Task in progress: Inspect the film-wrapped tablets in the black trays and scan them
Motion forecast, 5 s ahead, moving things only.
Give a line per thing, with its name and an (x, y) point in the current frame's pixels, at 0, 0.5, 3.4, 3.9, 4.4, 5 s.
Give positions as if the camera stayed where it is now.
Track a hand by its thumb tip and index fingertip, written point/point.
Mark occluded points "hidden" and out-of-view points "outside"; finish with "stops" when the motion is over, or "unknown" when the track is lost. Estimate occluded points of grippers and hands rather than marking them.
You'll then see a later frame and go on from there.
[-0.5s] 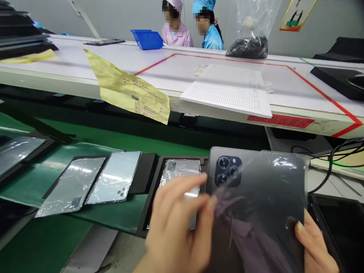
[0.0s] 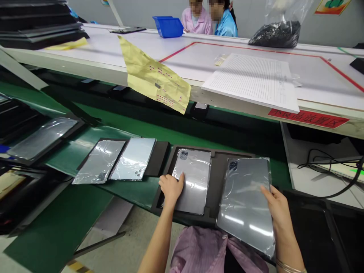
film-wrapped gray tablet: (246, 203) (271, 211) hidden hidden hidden (242, 204)
film-wrapped gray tablet: (192, 180) (224, 196) hidden hidden (244, 200) (243, 240)
left hand: (181, 175)/(170, 179) (202, 184)/(195, 170) unknown
right hand: (259, 186)/(258, 183) (283, 191)/(267, 180) unknown

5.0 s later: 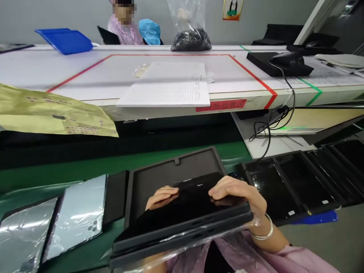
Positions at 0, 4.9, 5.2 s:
film-wrapped gray tablet: (185, 206) (182, 201) (198, 191)
film-wrapped gray tablet: (185, 241) (150, 229) (165, 206)
left hand: (166, 205)/(167, 197) (136, 184)/(156, 184) (164, 192)/(163, 188)
right hand: (239, 214)/(227, 192) (216, 205)/(215, 196) (226, 201)/(226, 195)

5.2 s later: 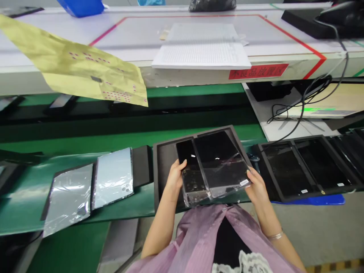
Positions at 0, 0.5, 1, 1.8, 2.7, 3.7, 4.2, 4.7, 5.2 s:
film-wrapped gray tablet: (191, 173) (182, 168) stops
black two-slot tray: (168, 163) (168, 163) (168, 163) (168, 163) (200, 165) (198, 163) (200, 162) (203, 162) (202, 165)
handheld barcode scanner: (254, 161) (254, 161) (254, 161) (251, 156) (258, 187) (206, 202) (230, 220) (243, 223) (197, 210)
left hand: (190, 161)/(187, 159) (171, 165)/(168, 162) (168, 164)/(165, 161) (222, 172)/(219, 158) (164, 175)/(153, 173) (162, 176)/(152, 175) unknown
right hand: (248, 172)/(246, 168) (243, 169)/(245, 161) (248, 166)/(243, 164) (251, 157)/(252, 155) (258, 187)/(258, 169) (205, 200)/(208, 181) (195, 213)/(201, 183) (205, 211)/(207, 185) (200, 208)/(201, 187)

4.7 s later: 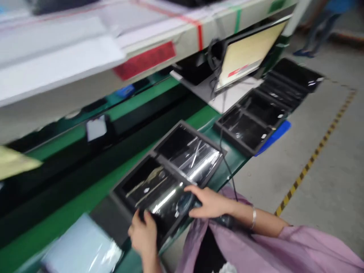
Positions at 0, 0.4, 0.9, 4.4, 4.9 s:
film-wrapped gray tablet: (189, 155) (189, 155) (189, 155) (269, 100) (267, 103)
film-wrapped gray tablet: (155, 193) (155, 193) (155, 193) (248, 123) (248, 123)
black two-slot tray: (172, 173) (164, 182) (163, 177) (261, 110) (258, 111)
handheld barcode scanner: (210, 212) (198, 213) (196, 215) (217, 139) (217, 139)
left hand: (146, 212)/(137, 213) (143, 218)/(137, 215) (140, 214)/(133, 215) (239, 131)/(231, 134) (239, 133)/(229, 135)
right hand: (190, 219)/(184, 193) (186, 220)/(180, 198) (181, 225)/(177, 197) unknown

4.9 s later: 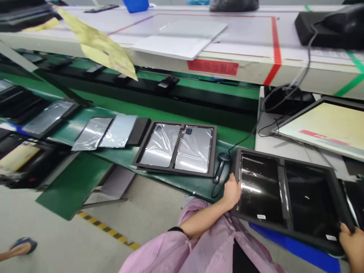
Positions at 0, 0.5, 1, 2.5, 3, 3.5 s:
film-wrapped gray tablet: (312, 203) (282, 190) stops
film-wrapped gray tablet: (260, 188) (252, 184) stops
black two-slot tray: (286, 195) (263, 183) stops
film-wrapped gray tablet: (194, 149) (194, 150) (193, 152) hidden (154, 147) (186, 153)
left hand: (240, 182)/(232, 173) (181, 156)/(182, 148) (181, 158)/(178, 147) unknown

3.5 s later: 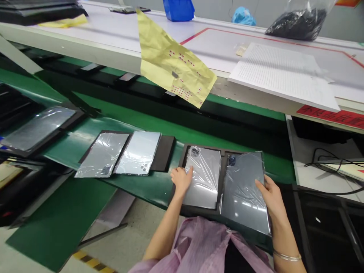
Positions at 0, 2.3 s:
film-wrapped gray tablet: (202, 177) (257, 206)
left hand: (192, 167)/(186, 170) (222, 177)/(221, 162)
right hand: (254, 178)/(256, 173) (304, 222)/(291, 201)

